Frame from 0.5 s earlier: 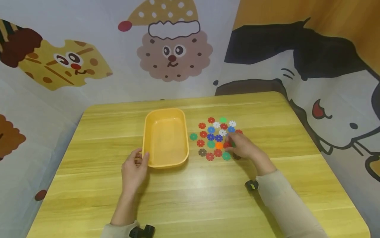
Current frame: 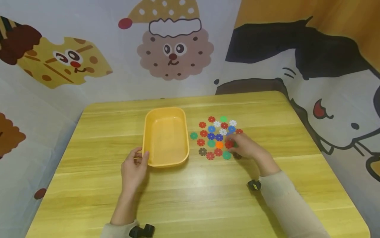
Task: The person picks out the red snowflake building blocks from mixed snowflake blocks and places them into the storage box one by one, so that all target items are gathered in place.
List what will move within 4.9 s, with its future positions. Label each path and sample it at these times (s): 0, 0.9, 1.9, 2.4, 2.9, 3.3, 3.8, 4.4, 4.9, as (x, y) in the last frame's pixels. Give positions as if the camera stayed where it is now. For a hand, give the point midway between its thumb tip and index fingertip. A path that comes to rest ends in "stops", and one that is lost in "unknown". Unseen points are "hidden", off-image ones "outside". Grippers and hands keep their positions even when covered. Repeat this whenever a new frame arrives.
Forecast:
red snowflake block: (229, 144) (216, 134) (182, 124) (168, 125) (164, 126) stops
right hand: (228, 147) (213, 134) (180, 124) (166, 126) (159, 121) (168, 120) (179, 123) (191, 132) (198, 141)

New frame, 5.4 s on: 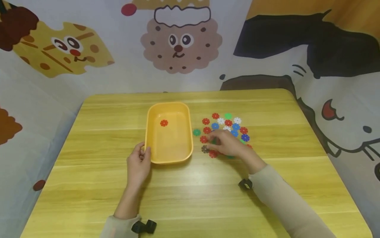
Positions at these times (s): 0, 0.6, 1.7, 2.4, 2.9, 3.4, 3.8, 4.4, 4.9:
red snowflake block: (213, 154) (214, 153) (214, 152) (208, 142) (199, 128) (186, 122) (173, 122) (164, 121) (163, 127)
right hand: (208, 145) (214, 157) (215, 155) (208, 146) (197, 131) (185, 123) (173, 123) (162, 123) (162, 129)

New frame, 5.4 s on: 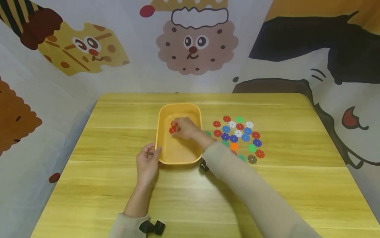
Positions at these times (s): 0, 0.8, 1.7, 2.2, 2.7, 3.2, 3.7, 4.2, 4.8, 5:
red snowflake block: (215, 142) (215, 142) (215, 142) (215, 142) (215, 142) (214, 141) (215, 140) (209, 130) (190, 127) (186, 127)
right hand: (172, 131) (177, 123) (207, 126) (212, 135) (214, 145) (214, 144) (213, 144) (208, 132) (189, 129) (184, 129)

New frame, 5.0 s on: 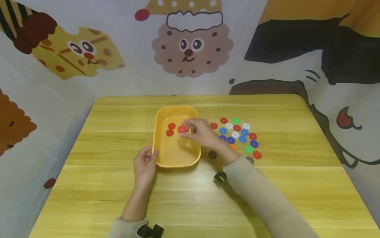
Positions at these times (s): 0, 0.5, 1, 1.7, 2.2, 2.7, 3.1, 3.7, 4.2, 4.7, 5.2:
red snowflake block: (182, 129) (174, 131) (168, 135) (169, 140) stops
right hand: (181, 131) (173, 133) (167, 139) (165, 135) (178, 130) (194, 126) (203, 127) (212, 135) (214, 139) stops

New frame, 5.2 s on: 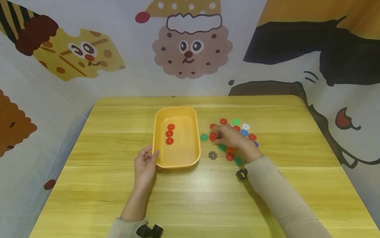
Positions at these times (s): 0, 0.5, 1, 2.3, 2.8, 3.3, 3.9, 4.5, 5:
red snowflake block: (213, 137) (210, 132) (202, 126) (174, 137) (170, 144) (169, 146) stops
right hand: (212, 139) (209, 133) (200, 127) (171, 139) (169, 147) (169, 148) (167, 146) (181, 134) (197, 131)

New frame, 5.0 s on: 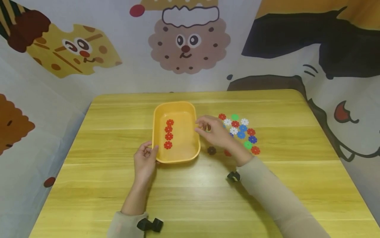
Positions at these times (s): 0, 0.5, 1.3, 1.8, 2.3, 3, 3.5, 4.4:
red snowflake block: (228, 153) (228, 153) (228, 153) (229, 152) (227, 151) (223, 151) (223, 147) (203, 135)
right hand: (196, 128) (205, 132) (224, 148) (229, 154) (227, 155) (222, 155) (221, 150) (201, 139)

